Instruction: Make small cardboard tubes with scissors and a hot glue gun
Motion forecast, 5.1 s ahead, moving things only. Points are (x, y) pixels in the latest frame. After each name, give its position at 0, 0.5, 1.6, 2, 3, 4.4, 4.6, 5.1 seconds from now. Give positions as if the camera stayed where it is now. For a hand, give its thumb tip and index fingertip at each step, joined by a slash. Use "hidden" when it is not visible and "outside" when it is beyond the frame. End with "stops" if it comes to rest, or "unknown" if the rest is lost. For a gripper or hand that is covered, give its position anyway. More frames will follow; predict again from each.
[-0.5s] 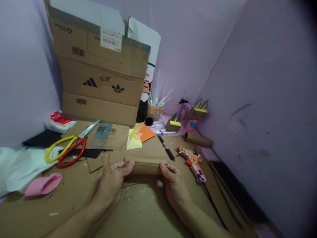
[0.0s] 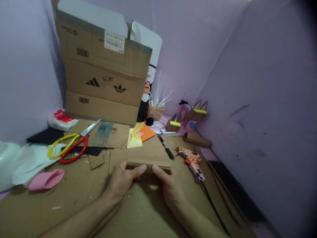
brown cardboard tube: (149, 167) (163, 148) (153, 147) (156, 153) (147, 160) (149, 162) (148, 162) (149, 167)
left hand: (148, 167)/(145, 164) (133, 153)/(131, 148) (113, 194)/(133, 169) (129, 158)/(128, 148) (141, 166)/(140, 168) (141, 165)/(146, 162) (139, 164)/(145, 160) (138, 163)/(134, 175)
right hand: (153, 167)/(150, 162) (173, 151)/(171, 151) (156, 166)/(155, 171) (173, 155)/(170, 160) (157, 165)/(155, 169) (163, 162)/(159, 170) (162, 163)/(156, 168) (161, 163)/(156, 169)

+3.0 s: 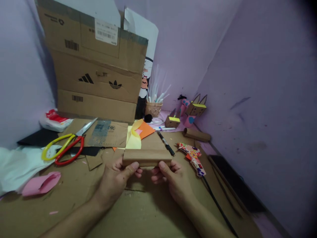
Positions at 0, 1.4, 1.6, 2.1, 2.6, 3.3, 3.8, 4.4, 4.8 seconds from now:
brown cardboard tube: (147, 158) (149, 160) (148, 160) (149, 166) (148, 167) (147, 160) (143, 163) (141, 165) (149, 144)
left hand: (141, 165)/(140, 167) (141, 164)/(146, 160) (139, 163)/(145, 159) (138, 162)/(135, 174) (136, 160)/(133, 174) (139, 162)/(137, 161) (143, 164)/(140, 155) (140, 168)/(140, 154) (137, 156)/(131, 143)
right hand: (158, 163)/(155, 167) (163, 160)/(160, 168) (163, 160)/(157, 166) (162, 161)/(157, 167) (164, 162)/(161, 171) (159, 169)/(159, 167) (158, 183)/(159, 181) (161, 183)/(158, 184) (165, 152)/(164, 151)

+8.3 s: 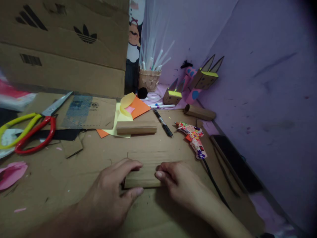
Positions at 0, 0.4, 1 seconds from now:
creased rectangular cardboard piece: (144, 175) (148, 169) (150, 191)
left hand: (137, 182)/(141, 167) (134, 179)/(143, 167) (127, 204)/(143, 202)
right hand: (159, 173)/(159, 182) (157, 166)/(166, 179) (171, 202)/(165, 212)

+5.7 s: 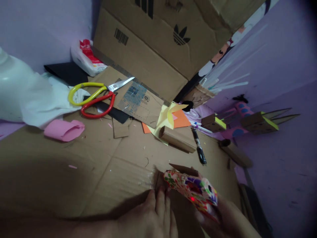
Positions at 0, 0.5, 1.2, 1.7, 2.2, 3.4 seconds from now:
creased rectangular cardboard piece: (174, 198) (174, 198) (176, 202) (177, 206) (178, 209) (179, 213)
colorful patterned hot glue gun: hidden hidden (199, 192) (207, 197) (216, 202) (235, 213)
left hand: (168, 217)/(169, 210) (169, 220)/(171, 211) (167, 218)/(171, 208) (168, 224)/(170, 207) (166, 223)/(170, 207) (170, 227)/(171, 208)

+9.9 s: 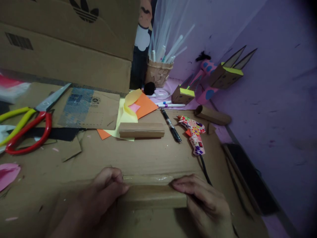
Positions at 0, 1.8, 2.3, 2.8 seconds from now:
creased rectangular cardboard piece: (151, 193) (150, 194) (152, 200) (152, 204)
right hand: (186, 190)/(174, 191) (181, 186)/(183, 194) (181, 191)/(180, 198) (184, 194)/(182, 201)

